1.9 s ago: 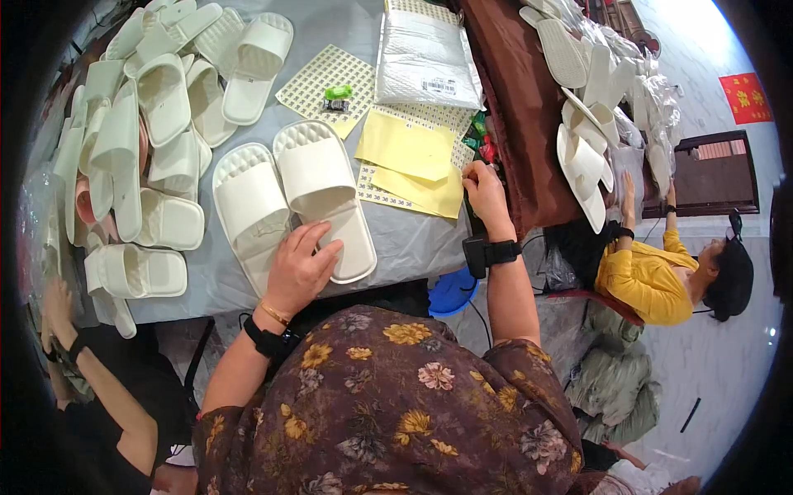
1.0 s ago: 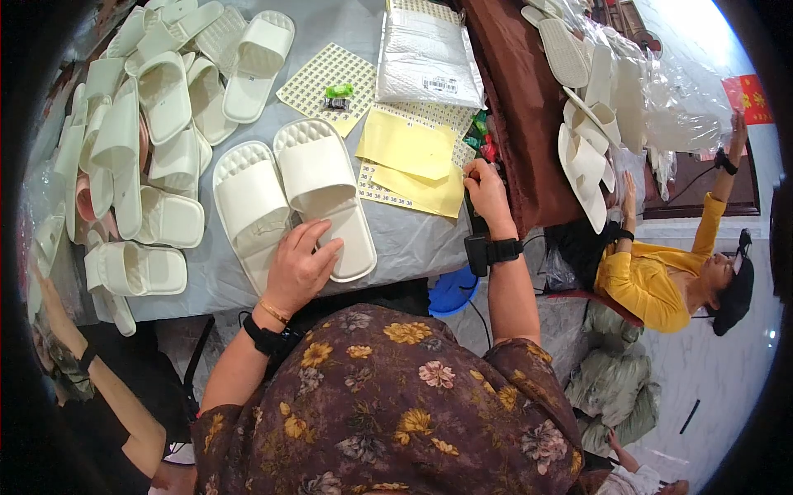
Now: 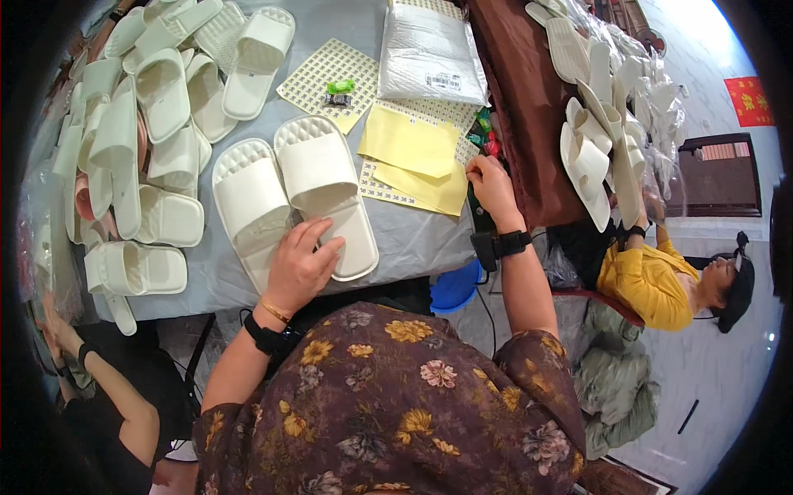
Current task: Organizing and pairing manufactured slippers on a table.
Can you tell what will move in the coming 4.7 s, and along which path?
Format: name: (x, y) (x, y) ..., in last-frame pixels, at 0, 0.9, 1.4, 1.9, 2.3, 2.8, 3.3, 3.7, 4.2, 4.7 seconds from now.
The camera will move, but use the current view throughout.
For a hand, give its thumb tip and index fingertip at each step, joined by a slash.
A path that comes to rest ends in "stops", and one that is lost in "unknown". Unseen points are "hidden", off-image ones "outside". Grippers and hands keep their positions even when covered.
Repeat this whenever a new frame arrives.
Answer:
white slide slipper: (254, 208) (254, 208) (254, 208) (254, 208) (254, 208) (254, 208) (254, 208) (251, 209) (230, 206) (71, 117)
white slide slipper: (325, 194) (325, 194) (325, 194) (325, 194) (325, 194) (325, 194) (325, 194) (325, 194) (304, 198) (127, 84)
right hand: (470, 175)/(471, 169) (476, 174)/(479, 171) (477, 174)/(478, 173) (356, 234)/(355, 233) (353, 237)/(354, 231) (365, 221)/(369, 210) (377, 218)/(380, 210) (380, 216)/(383, 213) (386, 215)/(387, 214) (474, 179)/(478, 172)

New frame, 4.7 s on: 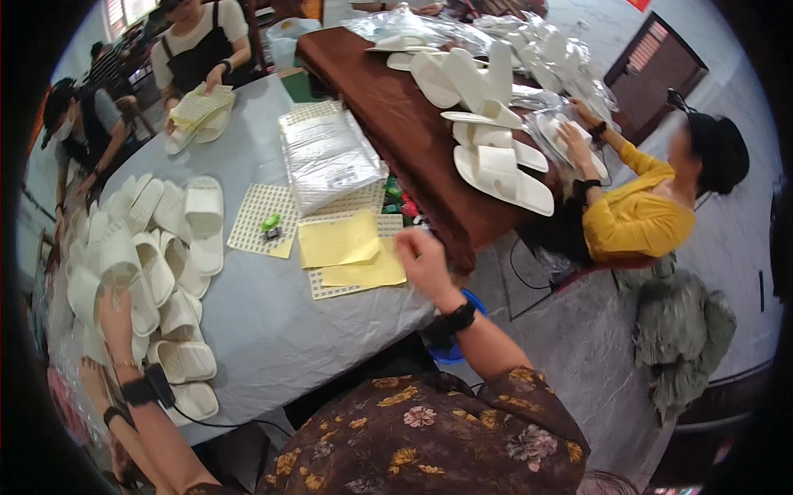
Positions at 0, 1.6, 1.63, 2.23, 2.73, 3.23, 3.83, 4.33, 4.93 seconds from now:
white slide slipper: (84, 295) (112, 307) stops
white slide slipper: hidden (264, 344) (265, 344) (249, 333) stops
left hand: (124, 293)/(111, 284) (273, 362)/(241, 340) (272, 363)/(239, 341) (293, 356)/(272, 337) (316, 341)/(305, 320) stops
right hand: (399, 244)/(398, 236) (297, 329)/(286, 308) (303, 327)/(291, 306) (329, 317)/(321, 299) (312, 303)/(314, 300) (318, 309)/(316, 300) (313, 309)/(315, 303) (319, 303)/(322, 298) (350, 237)/(354, 236)

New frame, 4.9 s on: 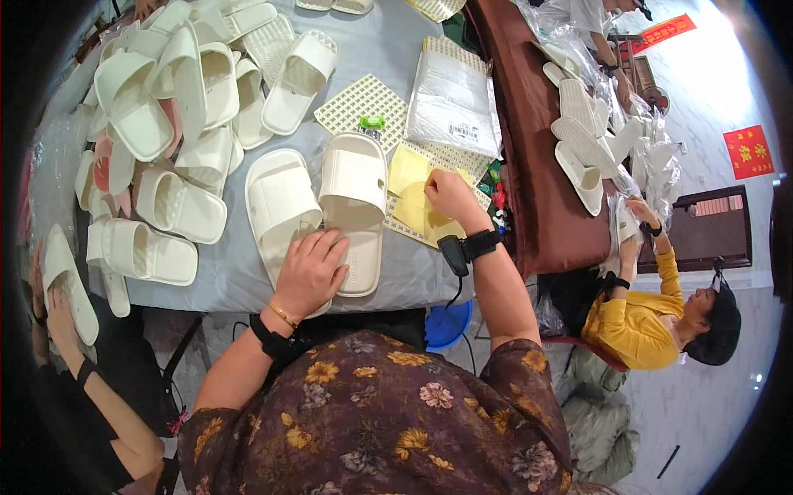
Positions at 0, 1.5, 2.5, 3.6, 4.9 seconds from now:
right hand: (429, 184)/(430, 186) (481, 216)/(483, 213) stops

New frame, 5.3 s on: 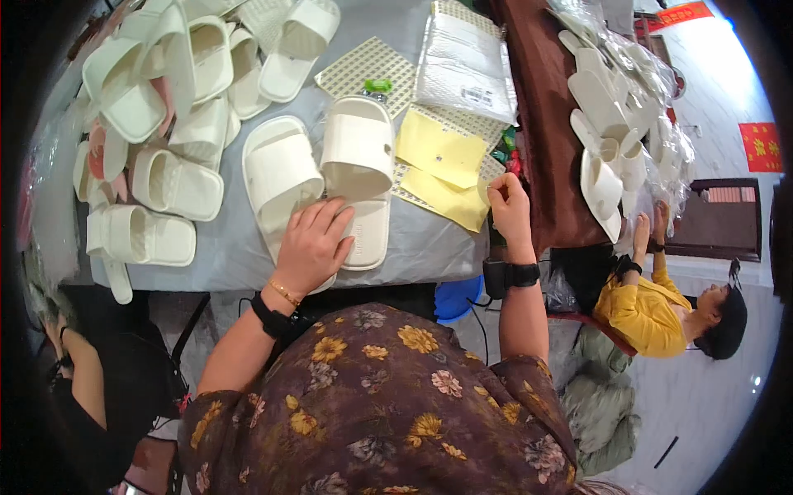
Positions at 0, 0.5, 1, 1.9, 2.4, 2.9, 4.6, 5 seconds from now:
white slide slipper: (284, 186) (284, 186) (284, 186) (284, 186) (285, 187) (205, 152) (125, 98) (125, 98)
white slide slipper: (358, 182) (358, 182) (358, 182) (358, 182) (355, 181) (275, 141) (170, 54) (170, 54)
small size sticker: (488, 186) (365, 205) (357, 200) (360, 210) hidden hidden hidden hidden
left hand: (346, 240)/(350, 210) (351, 240)/(350, 212) (352, 239)/(352, 212) (344, 238)/(349, 213) (361, 209)/(334, 169) (295, 163)/(248, 128) (288, 230)/(278, 210) (303, 232)/(291, 205)
right hand: (490, 190)/(493, 189) (372, 209)/(374, 200) (367, 206)/(366, 192) (393, 213)/(398, 206) (393, 215)/(396, 209) (397, 215)/(400, 208) (619, 161)/(607, 158) (634, 180)/(629, 170)

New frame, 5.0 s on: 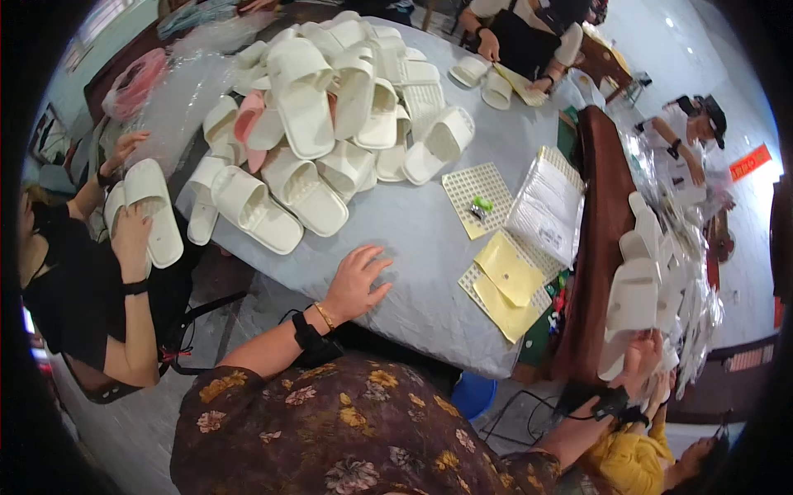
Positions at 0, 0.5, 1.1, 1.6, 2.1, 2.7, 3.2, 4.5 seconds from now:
white slide slipper: (632, 303) (419, 260) (383, 247) stops
white slide slipper: (623, 340) (475, 252) (441, 263) stops
left hand: (386, 285)/(388, 261) (399, 282)/(388, 234) (391, 288)/(400, 261) (426, 305)/(433, 281) stops
right hand: (656, 335)/(655, 326) (460, 290)/(460, 259) (454, 301)/(459, 290) (446, 280)/(447, 278) (443, 283)/(447, 278) (443, 284)/(449, 278) (519, 307)/(520, 308) (540, 320)/(542, 321)

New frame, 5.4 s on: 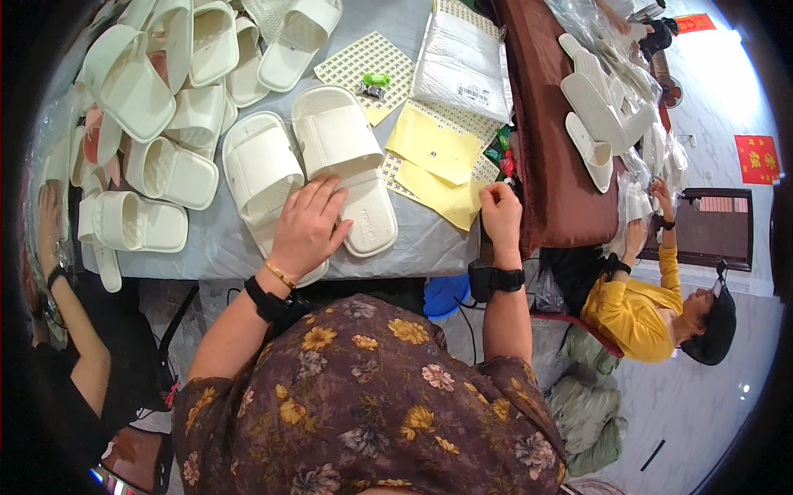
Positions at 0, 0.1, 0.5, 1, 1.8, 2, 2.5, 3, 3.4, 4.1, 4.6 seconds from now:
small size sticker: hidden hidden hidden hidden (435, 153) (419, 163) (355, 189) (356, 199) (355, 198) (355, 198) hidden
right hand: (482, 191)/(484, 193) (469, 194)/(473, 195) (449, 194)/(454, 194) (451, 193)/(457, 191) (439, 154)/(442, 153) (424, 165)/(426, 164) (364, 192)/(367, 188) (365, 189)/(368, 181) (364, 186)/(367, 180) (387, 192)/(389, 190) (396, 190)/(395, 188)

